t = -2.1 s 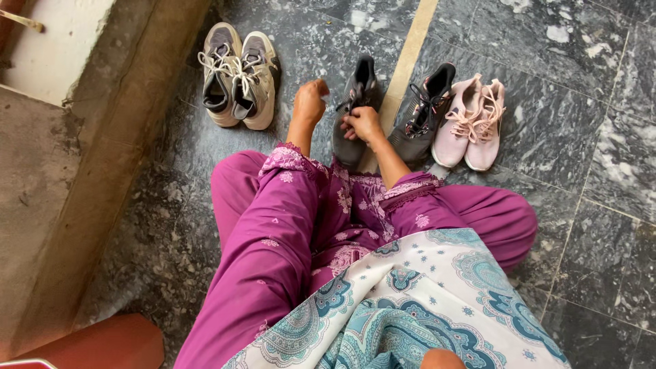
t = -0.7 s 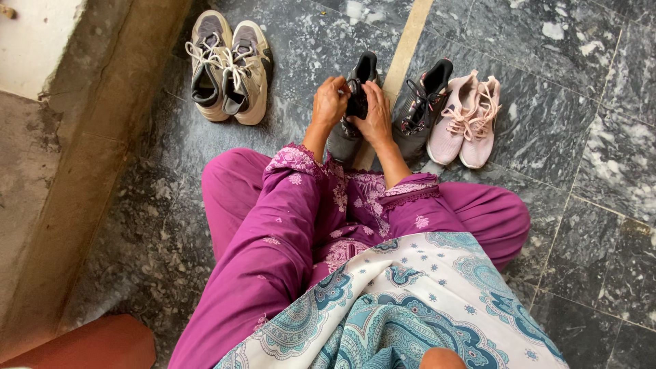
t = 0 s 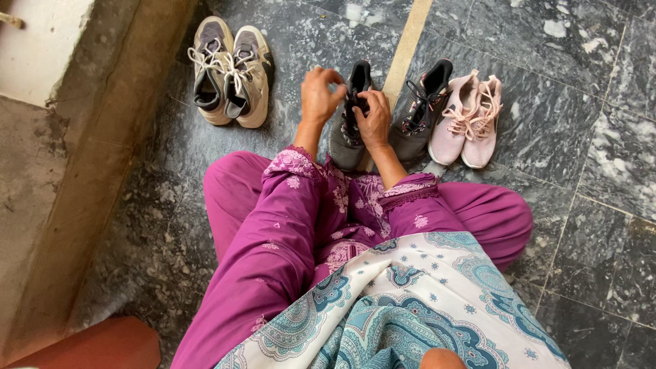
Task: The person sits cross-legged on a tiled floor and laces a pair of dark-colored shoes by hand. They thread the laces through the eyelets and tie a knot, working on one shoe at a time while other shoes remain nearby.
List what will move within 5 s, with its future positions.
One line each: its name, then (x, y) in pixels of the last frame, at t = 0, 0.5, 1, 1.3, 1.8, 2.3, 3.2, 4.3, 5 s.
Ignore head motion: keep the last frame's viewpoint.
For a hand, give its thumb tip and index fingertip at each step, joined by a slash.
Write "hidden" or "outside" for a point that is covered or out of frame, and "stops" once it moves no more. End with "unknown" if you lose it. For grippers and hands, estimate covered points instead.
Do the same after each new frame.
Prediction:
left hand: (340, 89)/(336, 84) (322, 70)/(328, 64) (352, 108)/(343, 95) (343, 95)/(338, 91) (314, 75)/(307, 63) (324, 92)/(331, 80) (333, 96)/(336, 90) (335, 98)/(335, 89) (337, 100)/(335, 90)
right hand: (353, 107)/(361, 95) (357, 103)/(361, 97) (362, 102)/(360, 100) (374, 96)/(373, 92) (390, 79)/(407, 52) (374, 104)/(374, 86) (361, 111)/(359, 107) (354, 110)/(354, 107) (351, 115)/(361, 101)

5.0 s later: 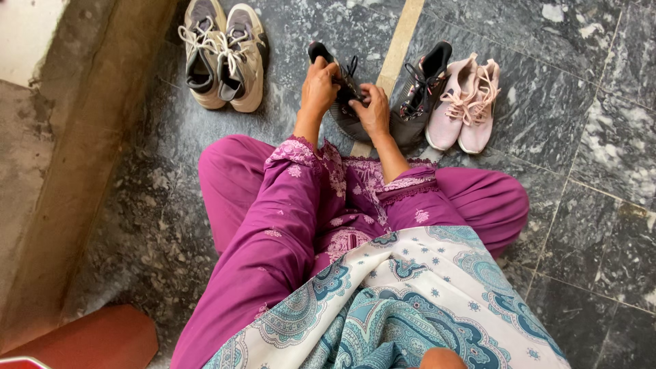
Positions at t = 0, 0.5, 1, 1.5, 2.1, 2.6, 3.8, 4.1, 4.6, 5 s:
dark gray sneaker: (344, 94) (338, 103) (340, 102) (342, 103) (336, 106) (332, 108) (343, 115) (344, 114) (347, 113) (349, 113)
black shoelace: (347, 85) (341, 91) (344, 91) (348, 91) (332, 93) (331, 93) (338, 99) (337, 100) (346, 99) (357, 94)
left hand: (337, 86)/(336, 76) (327, 75)/(322, 77) (333, 79)/(331, 71) (341, 89)/(344, 89) (319, 83)/(319, 79) (324, 87)/(321, 81) (324, 98)/(327, 90) (330, 101)/(330, 95) (338, 94)/(328, 93) (332, 101)/(326, 97)
right hand: (352, 103)/(362, 88) (352, 110)/(358, 104) (350, 112)/(358, 105) (347, 113)/(357, 107) (346, 112)/(356, 109) (337, 101)/(337, 93) (346, 100)/(343, 98) (344, 103)/(338, 96) (359, 91)/(357, 89) (381, 85)/(379, 84)

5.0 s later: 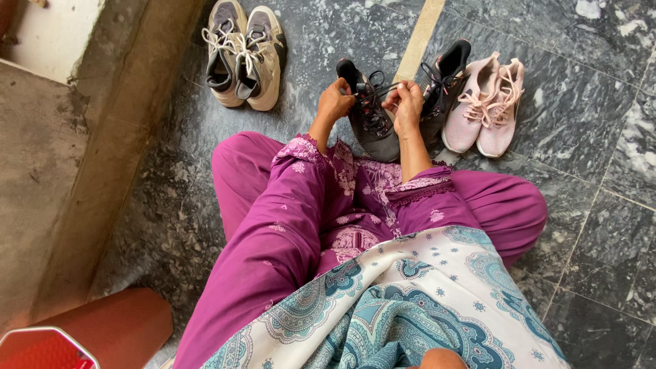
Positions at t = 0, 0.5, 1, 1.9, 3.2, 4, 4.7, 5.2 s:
left hand: (352, 99)/(347, 95) (346, 92)/(342, 80) (344, 91)/(341, 77) (362, 98)/(355, 94) (358, 95)/(357, 94) (359, 88)/(362, 92) (372, 108)/(367, 99) (371, 98)/(361, 100)
right hand: (402, 83)/(400, 82) (358, 99)/(355, 94) (400, 79)/(398, 79) (365, 105)/(386, 87) (370, 108)/(386, 88) (366, 102)/(369, 91) (380, 96)/(376, 93) (372, 116)/(368, 109)

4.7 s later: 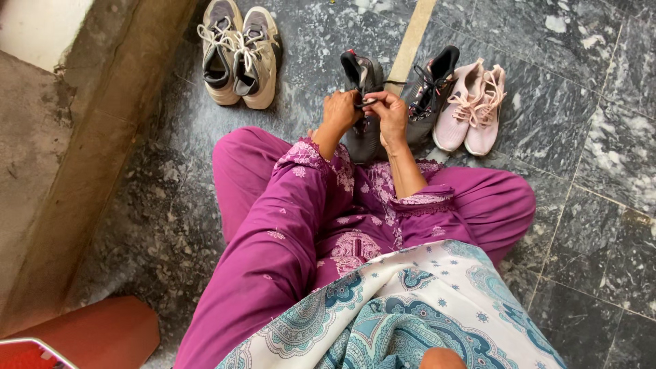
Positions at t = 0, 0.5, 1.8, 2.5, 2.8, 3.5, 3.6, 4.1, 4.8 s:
left hand: (363, 109)/(357, 100) (361, 99)/(351, 101) (363, 103)/(361, 100) (360, 101)/(360, 97) (354, 101)/(363, 98) (340, 85)/(341, 84) (356, 104)/(347, 99) (349, 99)/(344, 97) (350, 97)/(348, 96)
right hand: (372, 97)/(369, 94) (364, 117)/(360, 110) (378, 102)/(379, 101) (365, 109)/(374, 105) (368, 105)/(378, 104) (362, 106)/(365, 103) (361, 105)/(364, 104) (366, 109)/(367, 110) (359, 102)/(364, 99)

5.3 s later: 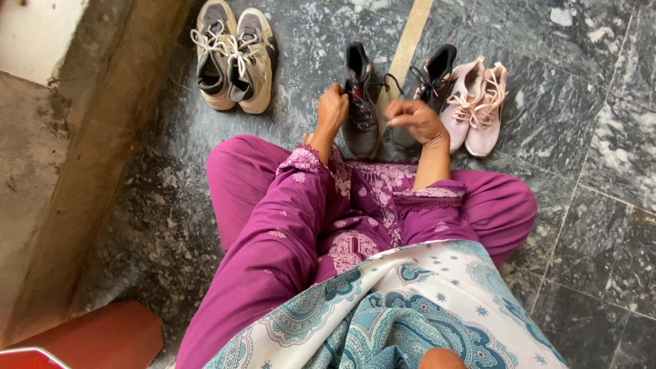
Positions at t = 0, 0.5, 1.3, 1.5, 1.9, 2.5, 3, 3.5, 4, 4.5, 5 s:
dark gray sneaker: (360, 101) (360, 102) (361, 101) (361, 100) (361, 99) (359, 103) (359, 106) (352, 111) (357, 107) (346, 104) (344, 103)
black shoelace: (369, 99) (361, 94) (378, 94) (374, 97) (370, 98) (366, 104) (363, 102) (364, 101) (356, 93) (359, 102) (351, 104)
left hand: (345, 95)/(342, 95) (349, 95)/(347, 94) (350, 93)/(348, 91) (362, 100)/(361, 98) (361, 103)/(360, 98) (355, 106)/(357, 103) (351, 86)/(351, 96) (358, 105)/(360, 104) (342, 80)/(345, 83) (359, 98)/(359, 98) (347, 88)/(347, 88)
right hand: (389, 127)/(388, 124) (355, 96)/(357, 92) (392, 91)/(394, 91) (389, 107)/(394, 96) (365, 114)/(372, 110) (362, 114)/(370, 116) (375, 111)/(379, 114) (368, 110)/(370, 114) (371, 112)/(371, 118) (360, 111)/(360, 118) (361, 110)/(359, 115)

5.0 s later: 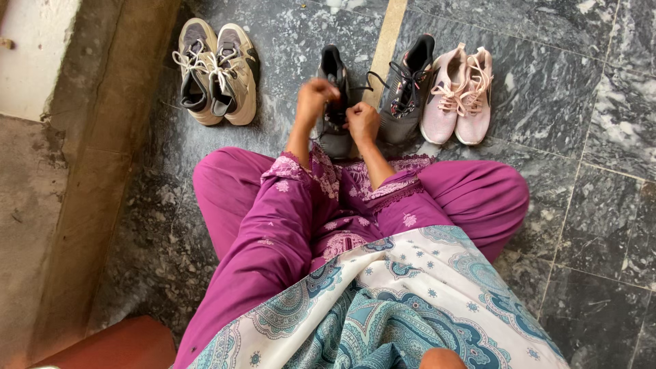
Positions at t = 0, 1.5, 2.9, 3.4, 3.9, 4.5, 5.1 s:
dark gray sneaker: (333, 103) (347, 100) stops
black shoelace: (338, 103) (343, 105) (343, 108) (359, 102) (347, 107) (360, 112) (350, 105)
left hand: (333, 87)/(332, 87) (344, 105)/(336, 111) (332, 104)/(328, 99) (335, 104)/(332, 101) (336, 101)/(332, 102) (335, 102)/(332, 102) (350, 110)/(348, 109)
right hand: (351, 107)/(350, 113) (347, 108)/(347, 109) (344, 111)/(345, 110) (372, 99)/(369, 97) (344, 107)/(345, 107) (375, 138)/(372, 135) (353, 104)/(359, 104)

